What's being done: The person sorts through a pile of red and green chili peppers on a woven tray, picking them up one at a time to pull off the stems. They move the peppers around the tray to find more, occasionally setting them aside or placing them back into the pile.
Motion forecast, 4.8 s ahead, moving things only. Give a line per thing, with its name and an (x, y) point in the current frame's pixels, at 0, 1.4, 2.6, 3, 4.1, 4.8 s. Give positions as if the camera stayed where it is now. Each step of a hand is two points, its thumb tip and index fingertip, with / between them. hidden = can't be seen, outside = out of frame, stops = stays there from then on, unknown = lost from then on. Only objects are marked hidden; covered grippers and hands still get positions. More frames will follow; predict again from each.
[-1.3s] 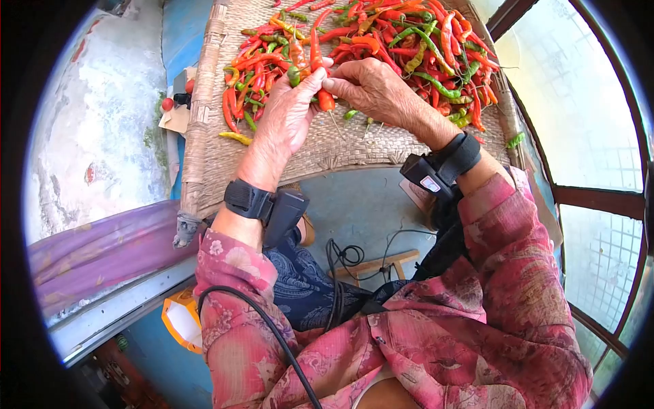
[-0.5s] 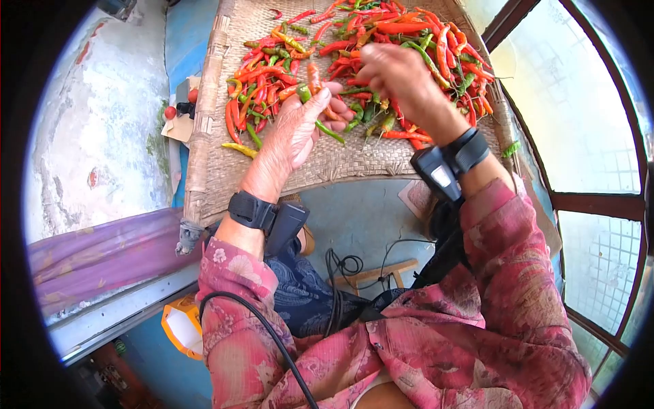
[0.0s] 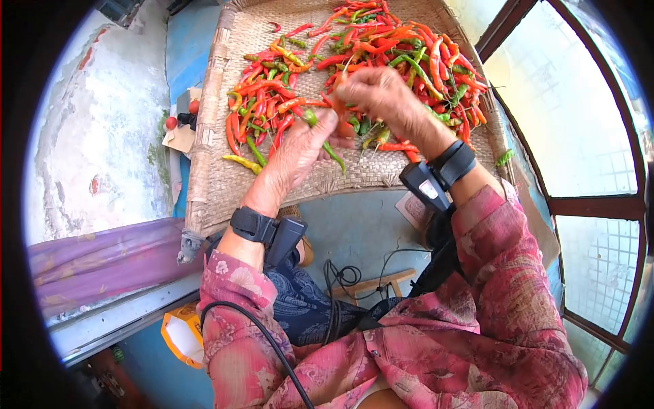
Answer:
left hand: (340, 118)/(350, 127) (296, 132)/(301, 116) (323, 122)/(325, 106) (324, 121)/(325, 112) (273, 76)/(296, 85) (282, 120)/(256, 98)
right hand: (340, 89)/(344, 102) (343, 76)/(344, 87) (413, 26)/(402, 35) (343, 91)/(345, 84) (284, 144)/(298, 156) (316, 69)/(311, 83)

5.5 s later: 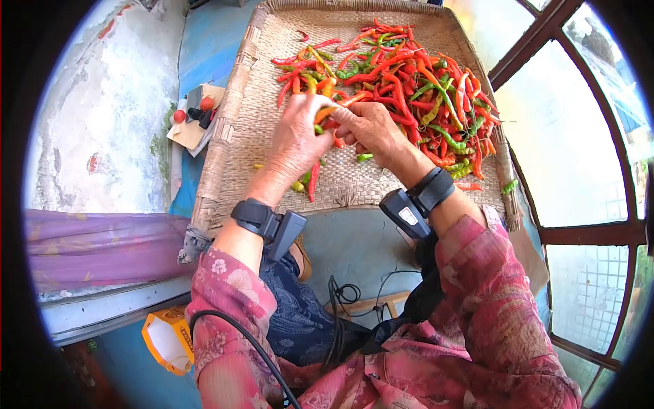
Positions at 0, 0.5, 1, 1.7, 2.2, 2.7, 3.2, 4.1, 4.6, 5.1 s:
yellow-orange chili pepper: (324, 113) (327, 110) (322, 112) (322, 101) (311, 97) (310, 95) (310, 94) (320, 95) (363, 131) hidden
curved green chili pepper: (319, 130) (344, 118) (388, 76) hidden hidden hidden hidden hidden hidden hidden
bumpy green chili pepper: hidden hidden hidden (329, 112) (323, 102) (359, 102) (438, 45) hidden hidden hidden
left hand: (331, 130)/(327, 103) (335, 126)/(332, 105) (337, 128)/(329, 117) (346, 118)/(341, 109) (338, 110)/(330, 100) (343, 98)/(336, 90) (331, 101)/(333, 94) (338, 99)/(345, 92) (346, 104)/(347, 115) (364, 116)/(360, 122)
right hand: (333, 107)/(334, 125) (375, 113)/(383, 125) (430, 64)/(422, 70) (359, 129)/(362, 118) (436, 62)/(445, 56) (385, 114)/(388, 115) (448, 60)/(440, 63) (434, 78)/(442, 67) (376, 131)/(379, 139) (367, 120)/(369, 130)

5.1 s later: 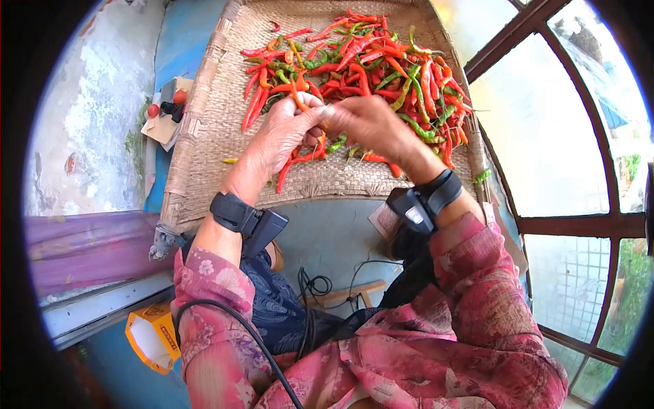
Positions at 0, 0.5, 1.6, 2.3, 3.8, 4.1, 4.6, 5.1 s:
smooth green chili pepper: hidden hidden (291, 119) (296, 118) (304, 123) (302, 129) (300, 123) (295, 131)
large red chili pepper: hidden hidden hidden (304, 78) (322, 78) (314, 86) (302, 74) (295, 78)
long red chili pepper: hidden hidden hidden (302, 163) (308, 158) (308, 161) (314, 146) (392, 47)
left hand: (325, 105)/(321, 112) (327, 137)/(313, 127) (299, 135)/(289, 114) (317, 116)/(313, 90) (330, 112)/(321, 90) (329, 110)/(323, 95) (319, 93)/(308, 79) (308, 94)/(307, 92)
right hand: (327, 109)/(330, 119) (404, 53)/(389, 65) (337, 106)/(336, 110) (327, 103)/(323, 113) (325, 115)/(321, 110) (360, 76)/(356, 86) (309, 133)/(316, 133) (385, 59)/(372, 71)

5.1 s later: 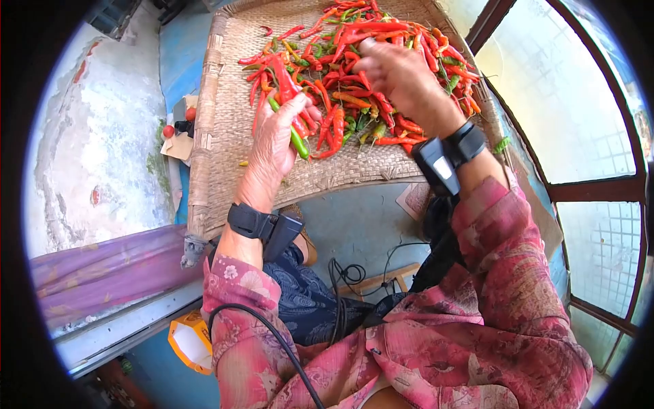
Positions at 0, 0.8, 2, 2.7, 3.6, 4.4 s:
smooth green chili pepper: (291, 131) (295, 132) (309, 139) (310, 142) (363, 21) hidden
large red chili pepper: (284, 80) (287, 88) (320, 88) hidden hidden hidden
curled orange-red chili pepper: hidden hidden hidden hidden (333, 142) (287, 110)
plump orange-red chili pepper: hidden (305, 127) (315, 126) (320, 134) hidden hidden
left hand: (299, 92)/(299, 90) (306, 96)/(306, 86) (296, 87)/(313, 86) (307, 86)/(333, 87) (340, 123)/(316, 102) (301, 110)/(295, 95)
right hand: (368, 41)/(360, 56) (341, 71)/(338, 82) (323, 115)/(337, 117) (315, 99)/(324, 110) (363, 43)/(363, 62) (301, 124)/(302, 114)

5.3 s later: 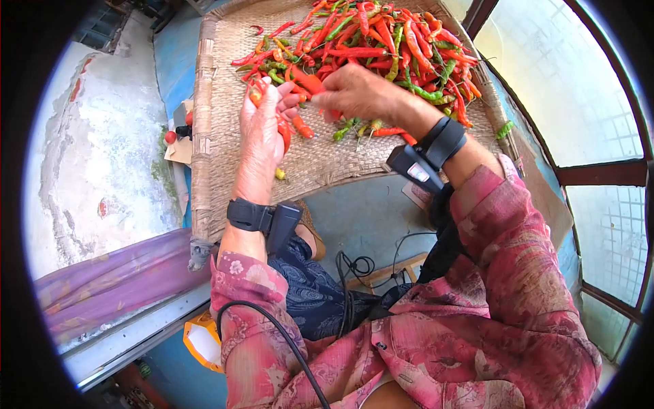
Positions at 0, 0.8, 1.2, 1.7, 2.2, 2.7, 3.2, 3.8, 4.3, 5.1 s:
yellow chili pepper: (280, 174) (280, 174) (280, 174) (276, 154) (314, 70) (375, 10) stops
tapered red chili pepper: hidden hidden hidden hidden hidden hidden hidden (287, 63) (298, 67) (277, 77)
left hand: (269, 83)/(271, 80) (256, 89)/(264, 90) (278, 84)/(289, 76) (268, 159)/(270, 152) (282, 86)/(275, 82) (291, 54)/(271, 50) (298, 96)/(286, 91) (300, 75)/(302, 68) (311, 83)/(301, 64) (296, 83)/(295, 73)
right hand: (312, 101)/(326, 109) (335, 33)/(331, 51) (294, 125)/(304, 128) (332, 58)/(328, 70) (327, 46)/(331, 59) (339, 40)/(335, 58) (329, 68)/(330, 83) (306, 90)/(312, 80) (320, 99)/(322, 97) (314, 80)/(317, 90)

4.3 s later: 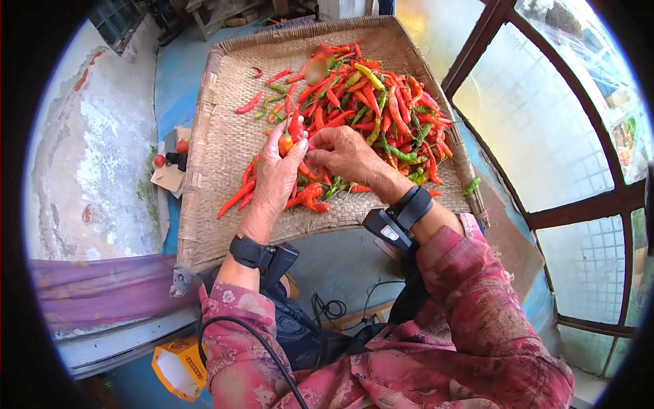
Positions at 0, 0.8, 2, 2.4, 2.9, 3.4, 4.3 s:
tapered red chili pepper: (294, 123) (276, 131) (276, 171) (262, 160) (286, 144) hidden hidden
short orange chili pepper: (286, 144) (271, 144) (288, 144) hidden hidden hidden hidden
left hand: (304, 140)/(298, 120) (292, 138)/(291, 129) (267, 135)/(287, 141) (251, 134)/(271, 126) (258, 141)/(288, 138) (296, 198)/(300, 173) (257, 156)/(245, 125)
right hand: (310, 155)/(312, 152) (309, 139)/(309, 147) (310, 142)/(313, 147) (362, 75)/(347, 87) (293, 180)/(302, 183) (321, 130)/(313, 140) (293, 172)/(298, 160)

